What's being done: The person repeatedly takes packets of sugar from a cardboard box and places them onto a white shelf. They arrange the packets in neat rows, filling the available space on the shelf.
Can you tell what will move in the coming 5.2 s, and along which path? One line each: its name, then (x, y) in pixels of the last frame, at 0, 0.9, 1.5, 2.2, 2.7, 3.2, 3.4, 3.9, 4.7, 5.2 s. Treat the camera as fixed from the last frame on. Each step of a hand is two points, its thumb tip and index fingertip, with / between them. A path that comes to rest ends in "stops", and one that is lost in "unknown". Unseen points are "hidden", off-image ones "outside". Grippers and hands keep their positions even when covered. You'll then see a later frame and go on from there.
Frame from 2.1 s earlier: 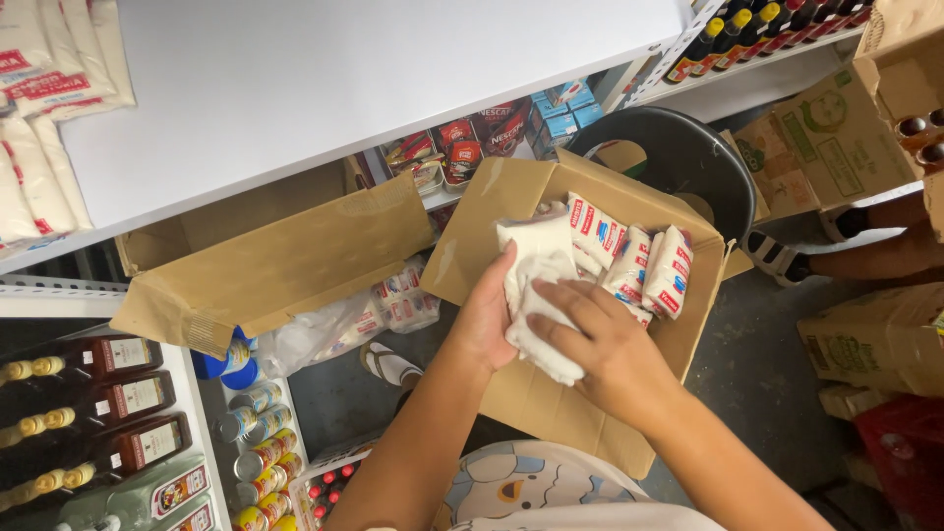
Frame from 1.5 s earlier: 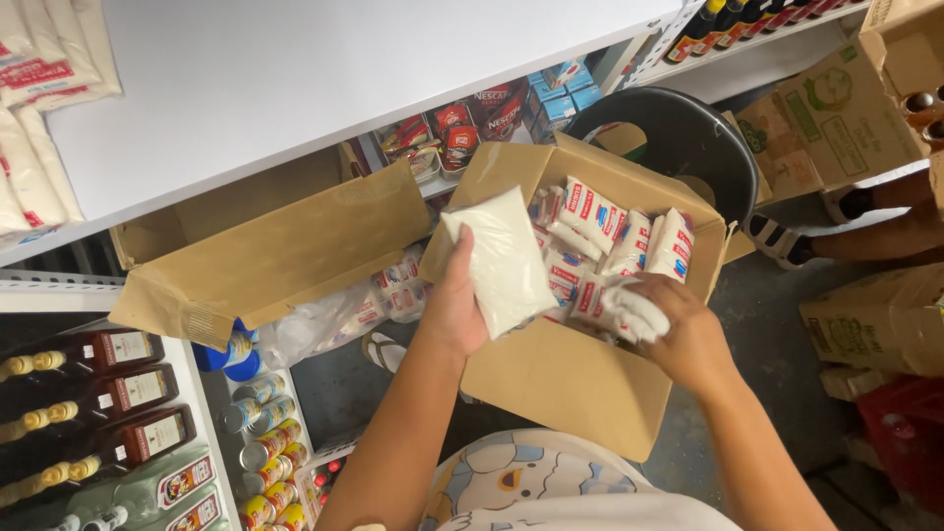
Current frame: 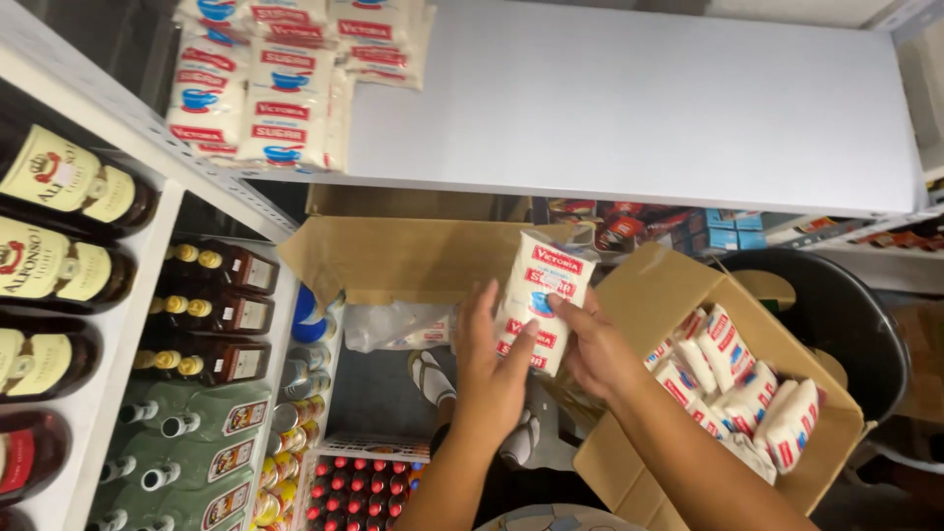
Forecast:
Victoria sugar packet: (543, 302) (325, 187) (181, 68) (179, 88) (190, 93) (172, 67) (172, 67) hidden hidden hidden
white wiping cloth: (749, 457) hidden hidden hidden hidden hidden hidden (710, 418) (750, 412) (738, 407)
left hand: (531, 327)/(497, 285) (291, 251)/(261, 226) (127, 147)/(134, 112) (210, 166)/(180, 137) (230, 160)/(202, 134) (315, 234)/(287, 197) (427, 295)/(425, 267) (638, 371)/(644, 356) (685, 366)/(678, 376) (705, 388)/(692, 395)
right hand: (556, 296)/(543, 280) (354, 165)/(351, 140) (220, 51)/(222, 8) (185, 55)/(193, 15) (204, 66)/(213, 15) (375, 193)/(374, 172) (506, 270)/(508, 260) (704, 412)/(726, 403) (732, 425)/(752, 402) (685, 424)/(718, 404)

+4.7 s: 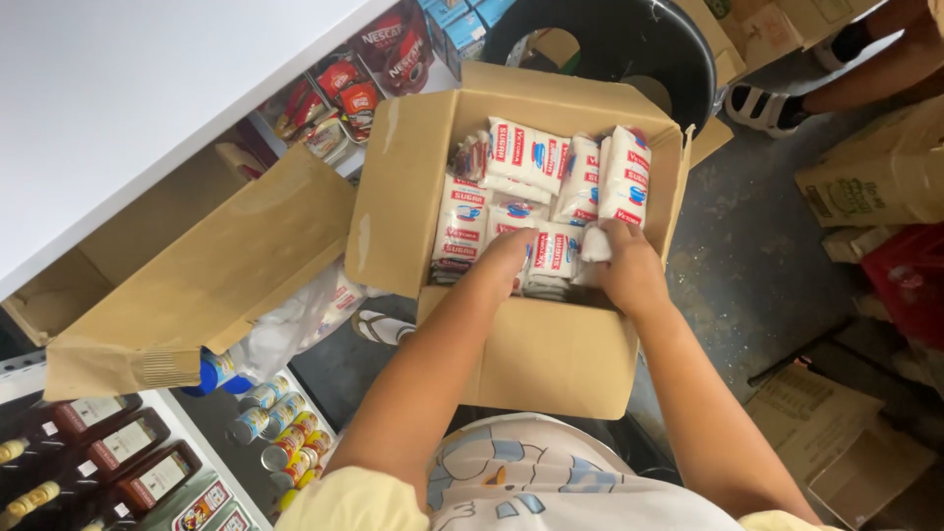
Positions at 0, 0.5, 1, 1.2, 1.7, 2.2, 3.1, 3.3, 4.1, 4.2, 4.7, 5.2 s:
Victoria sugar packet: (515, 236) (506, 245) (556, 223) (516, 212) (489, 282) (452, 304) (404, 323) (401, 339) (381, 331) (389, 340) (396, 341) (372, 351)
white wiping cloth: (594, 248) (582, 251) (586, 262) (575, 268) (498, 231) (459, 254) (483, 350) (496, 344) (548, 302) (544, 273) (409, 369) (459, 426)
left hand: (534, 228)/(540, 237) (560, 239)/(557, 249) (559, 262)/(548, 220) (526, 249)/(511, 201) (470, 293)/(488, 240) (387, 287)/(450, 248) (350, 307)/(419, 255) (359, 327)/(429, 263) (349, 334)/(377, 288) (351, 339)/(385, 291) (353, 337)/(407, 305) (349, 345)/(367, 298)
right hand: (598, 260)/(601, 225) (561, 288)/(578, 246) (570, 248)/(586, 216) (552, 270)/(555, 223) (489, 282)/(474, 210) (466, 309)/(431, 267) (464, 395)/(431, 344) (472, 377)/(458, 339) (520, 326)/(519, 278) (517, 303)/(508, 259) (406, 403)/(351, 391) (450, 463)/(411, 448)

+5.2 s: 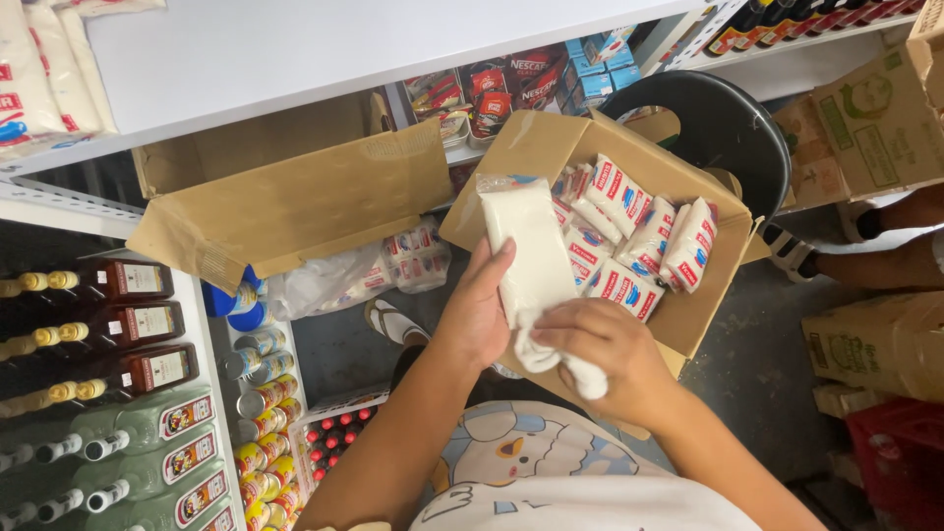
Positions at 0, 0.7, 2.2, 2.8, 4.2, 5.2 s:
Victoria sugar packet: (528, 254) (610, 263) (468, 257) (342, 217) (98, 103) (93, 103)
white wiping cloth: (558, 354) (619, 352) (635, 308) hidden hidden hidden
left hand: (507, 245)/(521, 219) (602, 305)/(613, 254) (435, 272)/(439, 239) (257, 289)/(270, 264) outside outside
right hand: (558, 369)/(541, 338) (617, 301)/(585, 290) (582, 251)/(571, 245) (318, 194)/(296, 179) (8, 45)/(10, 22) (42, 57)/(59, 48)

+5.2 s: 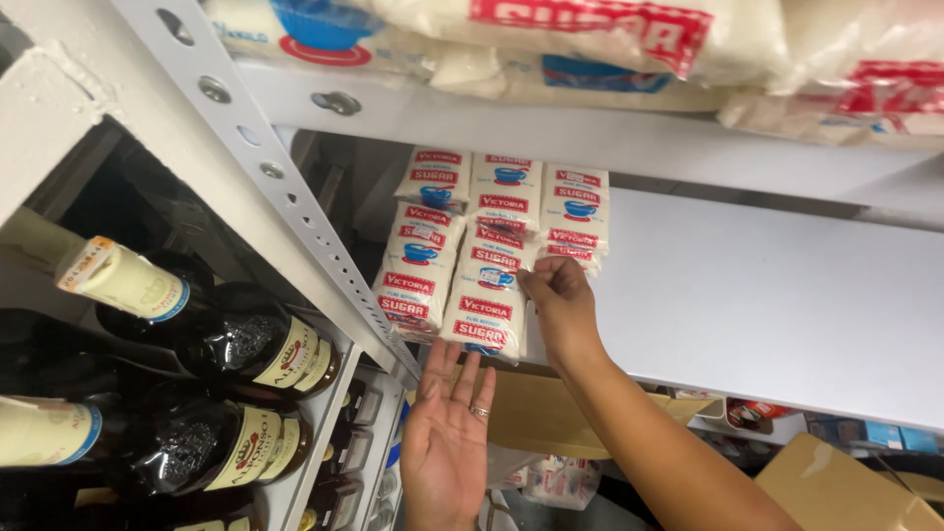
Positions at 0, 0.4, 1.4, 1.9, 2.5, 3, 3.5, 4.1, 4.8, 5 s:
left hand: (426, 391)/(442, 342) (492, 429)/(493, 380) outside outside outside outside outside outside outside outside
right hand: (523, 276)/(533, 271) (667, 374)/(656, 365) outside outside outside outside outside outside outside outside

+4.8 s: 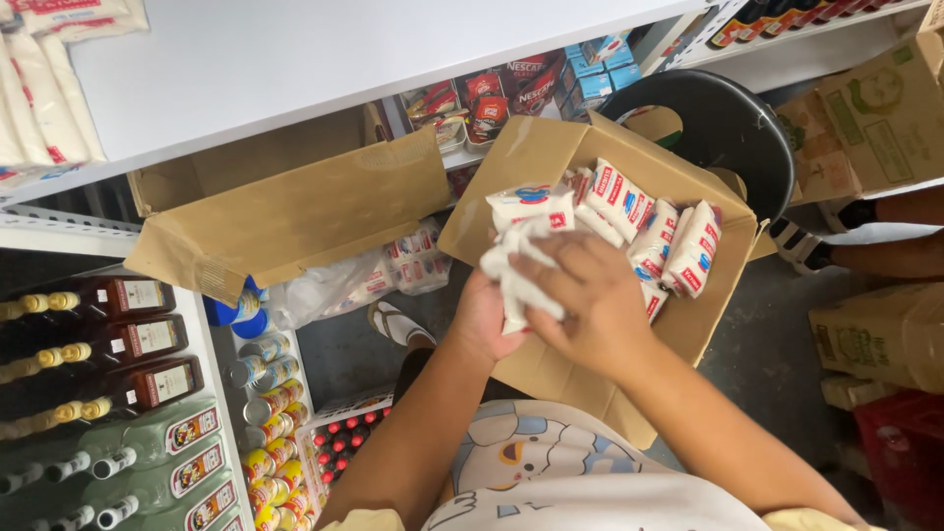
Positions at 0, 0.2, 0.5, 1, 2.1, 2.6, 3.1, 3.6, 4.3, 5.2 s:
Victoria sugar packet: (533, 248) (526, 244) (518, 243) (600, 234) (536, 287) (534, 275) (524, 244) (472, 254) (479, 279) (331, 233)
white wiping cloth: (522, 273) (512, 299) (524, 334) (609, 316) (659, 231) (539, 282) (589, 347) (637, 294) hidden hidden
left hand: (494, 237)/(543, 230) (477, 224)/(549, 216) (466, 219)/(538, 203) (598, 267)/(601, 206) (496, 252)/(559, 242) (493, 249)/(544, 244) (481, 220)/(536, 205) (420, 235)/(468, 209) (468, 268)/(455, 209) (291, 299)/(292, 270)
right hand: (531, 307)/(514, 255) (515, 343)/(499, 299) (528, 366)/(513, 332) (620, 260)/(589, 219) (652, 232)/(654, 217) (532, 300)/(522, 270) (572, 354)/(583, 334) (650, 322)/(653, 277) (558, 238)/(515, 233) (304, 204)/(291, 198)

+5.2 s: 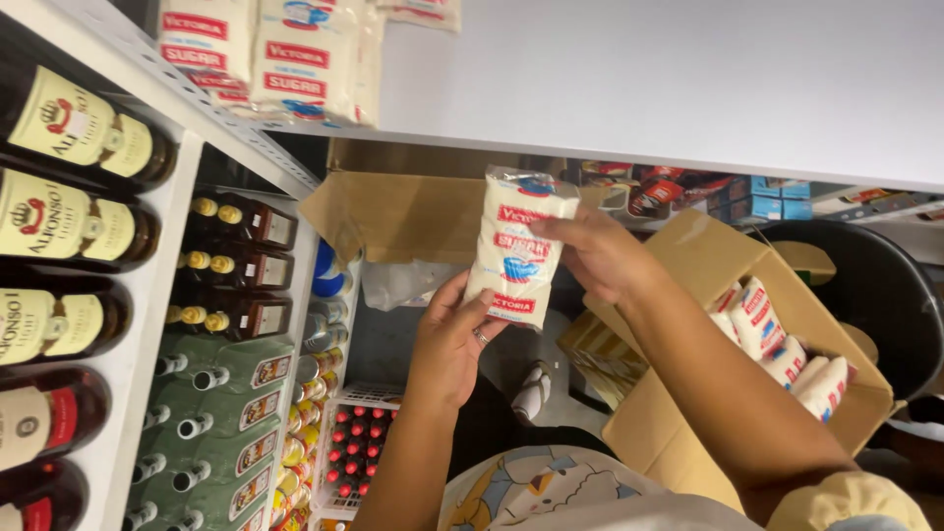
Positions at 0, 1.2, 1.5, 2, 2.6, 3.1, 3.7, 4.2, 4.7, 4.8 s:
Victoria sugar packet: (521, 248) (437, 102) (434, 100) (430, 101) (399, 86) stops
white wiping cloth: hidden hidden hidden hidden (758, 411) (762, 407) (773, 404) (742, 420) (770, 427) (771, 427)
left hand: (484, 295)/(485, 269) (386, 150)/(387, 142) (378, 152)/(380, 142) (379, 154)/(389, 138) (547, 256)/(566, 244) (676, 345)/(685, 346) (693, 359)/(697, 356) (698, 361)/(700, 358) stops
right hand: (538, 223)/(518, 210) (438, 51)/(455, 33) (437, 49)/(462, 39) (436, 57)/(443, 31) (617, 251)/(610, 238) (732, 405)/(753, 393) (692, 418)/(739, 394) (715, 404)/(737, 400) (737, 408)/(743, 364) (738, 405)/(745, 370)

